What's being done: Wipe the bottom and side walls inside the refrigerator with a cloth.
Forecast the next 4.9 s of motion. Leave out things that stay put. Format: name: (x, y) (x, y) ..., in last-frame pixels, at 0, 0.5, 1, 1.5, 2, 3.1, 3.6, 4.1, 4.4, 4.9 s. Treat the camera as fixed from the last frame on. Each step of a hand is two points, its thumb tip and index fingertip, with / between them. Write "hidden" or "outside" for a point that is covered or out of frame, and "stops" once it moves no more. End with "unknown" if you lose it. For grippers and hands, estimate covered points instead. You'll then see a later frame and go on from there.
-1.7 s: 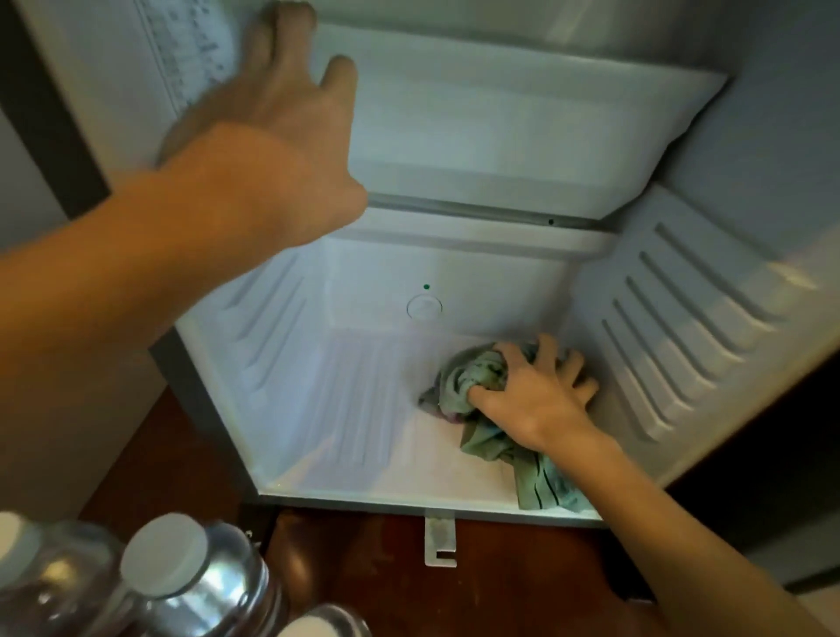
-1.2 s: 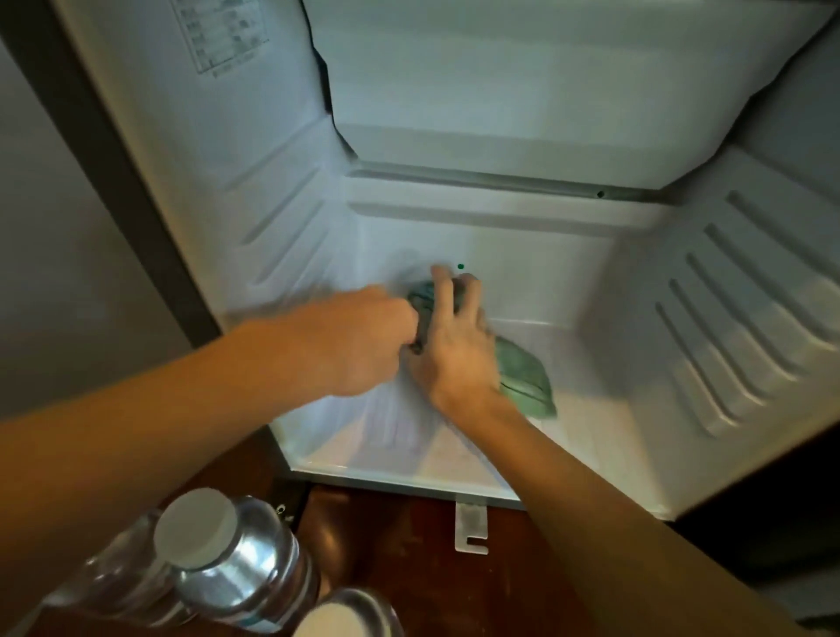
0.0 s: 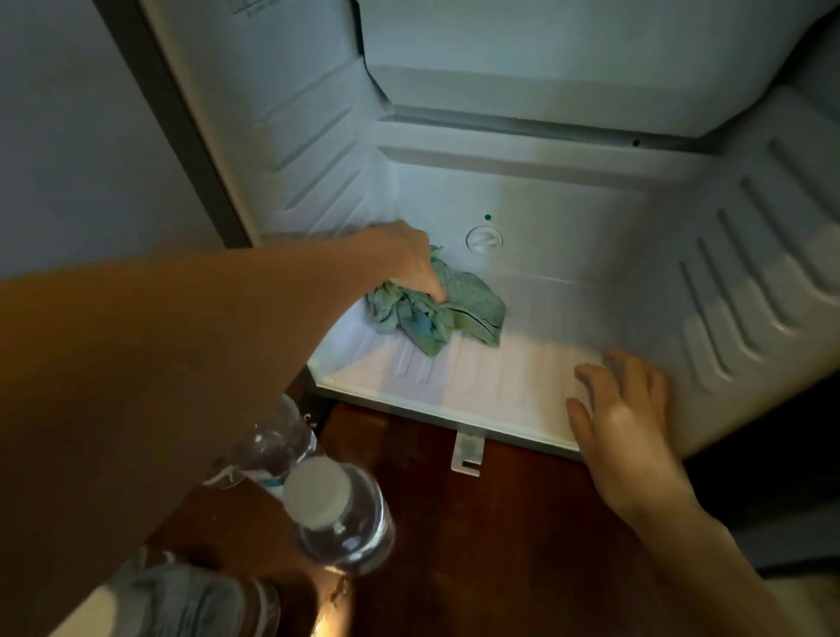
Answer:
green cloth: (436, 299) (420, 330) (404, 363) (596, 375) (555, 321) hidden (484, 222) (574, 227) (439, 191) (576, 242)

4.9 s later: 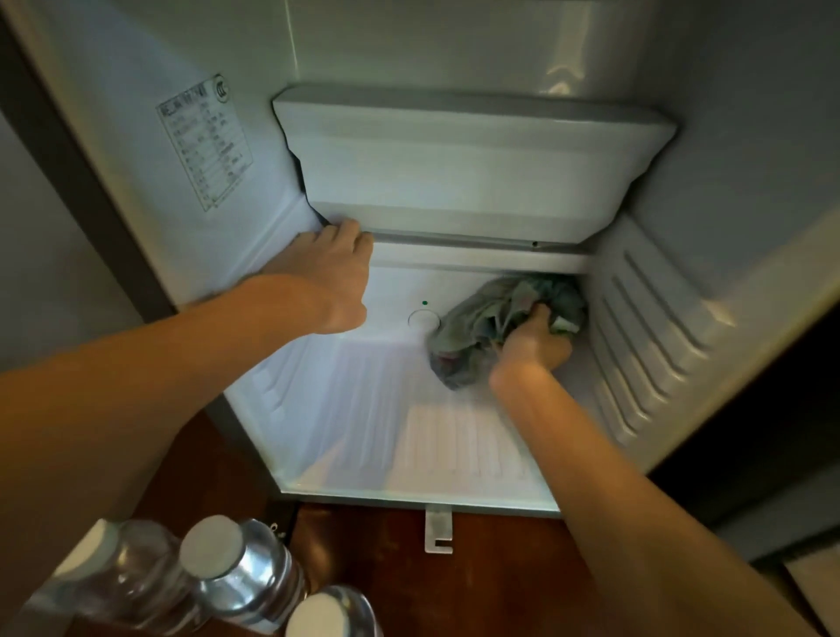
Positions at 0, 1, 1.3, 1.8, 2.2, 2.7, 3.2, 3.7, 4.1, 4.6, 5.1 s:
green cloth: (501, 319) (449, 326) (593, 296) (661, 174) (733, 120) (727, 108) (730, 103) (830, 96) (738, 96) (794, 103) (746, 92)
left hand: (352, 292)/(364, 237) (386, 317)/(402, 271) (574, 299)/(566, 273) (679, 169)/(603, 134) (740, 89)/(683, 66) outside/(730, 26) (696, 23)/(689, 44) (782, 6)/(762, 11) outside/(738, 23) outside/(762, 16) outside/(730, 28)
right hand: (532, 307)/(530, 310) (462, 318)/(459, 317) (591, 305)/(578, 283) (722, 450)/(806, 261) unknown

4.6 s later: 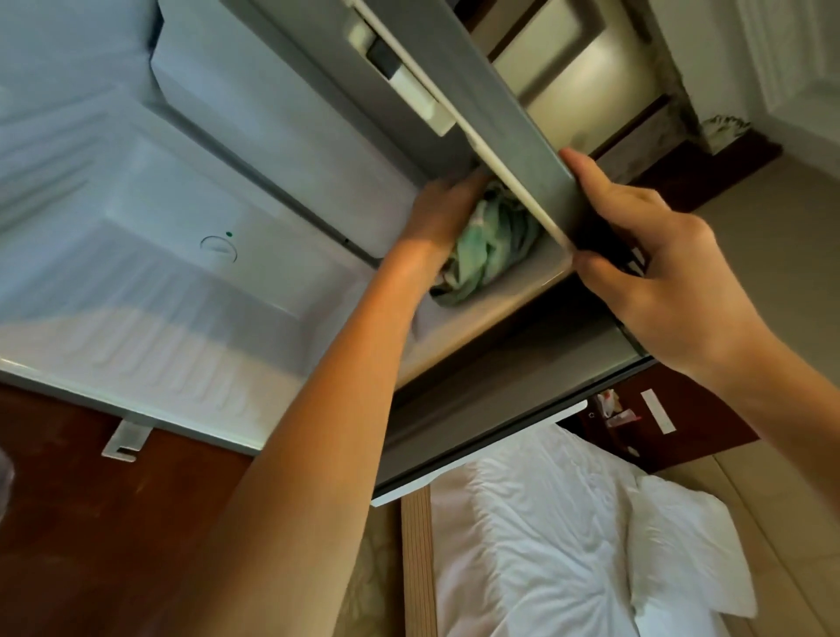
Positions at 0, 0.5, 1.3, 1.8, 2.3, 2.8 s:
green cloth: (486, 244) (481, 226) (440, 292) (405, 329) (389, 279) (385, 345)
left hand: (505, 160)/(497, 193) (481, 161)/(491, 188) (457, 226)/(466, 247) (380, 282)/(391, 307) (372, 236)/(389, 254) (374, 302)/(386, 323)
right hand: (575, 262)/(572, 152) (574, 262)/(571, 151) (575, 264)/(573, 151) (441, 343)/(451, 236) (432, 414)/(450, 356) (483, 389)/(479, 368)

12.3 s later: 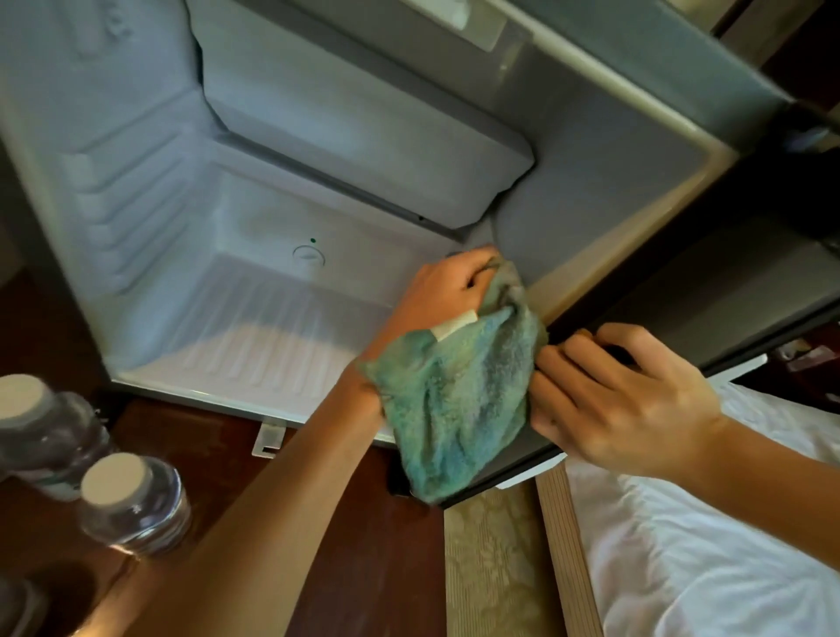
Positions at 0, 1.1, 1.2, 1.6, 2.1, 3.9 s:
green cloth: (459, 381) (476, 382) (463, 422) (465, 276) (462, 291) (432, 204)
left hand: (487, 263)/(487, 283) (486, 283)/(497, 293) (479, 313)/(488, 332) (468, 189)/(468, 195) (486, 211)/(484, 221) (353, 288)/(378, 268)
right hand: (524, 375)/(559, 375) (523, 375)/(557, 372) (523, 376)/(559, 374) (528, 376)/(554, 371) (534, 374)/(567, 389) (439, 250)/(487, 173)

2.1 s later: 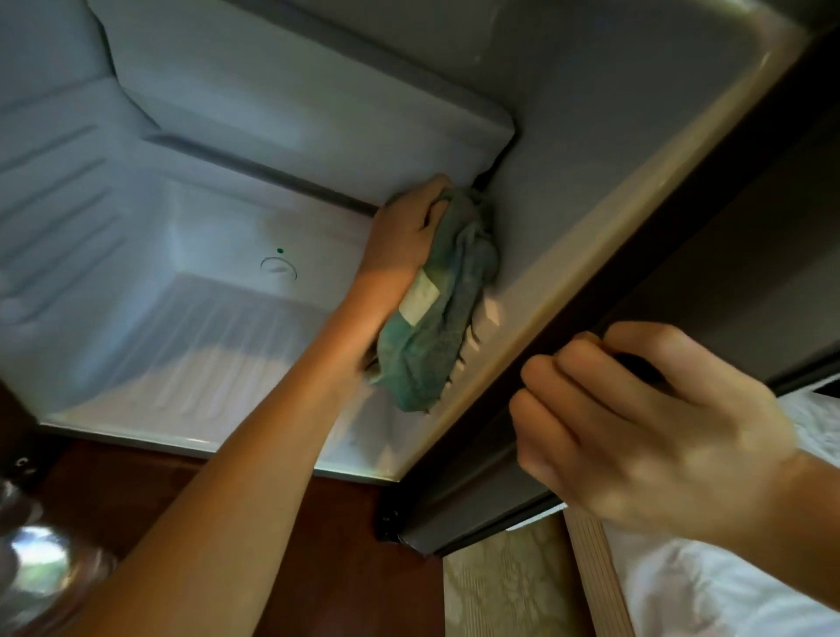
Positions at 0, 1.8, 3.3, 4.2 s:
green cloth: (440, 296) (387, 190) (311, 293) (289, 276)
left hand: (458, 196)/(461, 211) (296, 300)/(327, 273) (214, 423)/(195, 377) (213, 441)/(202, 391)
right hand: (525, 398)/(571, 415) (402, 247)/(452, 146) (254, 298)/(252, 252) (218, 280)/(205, 231)

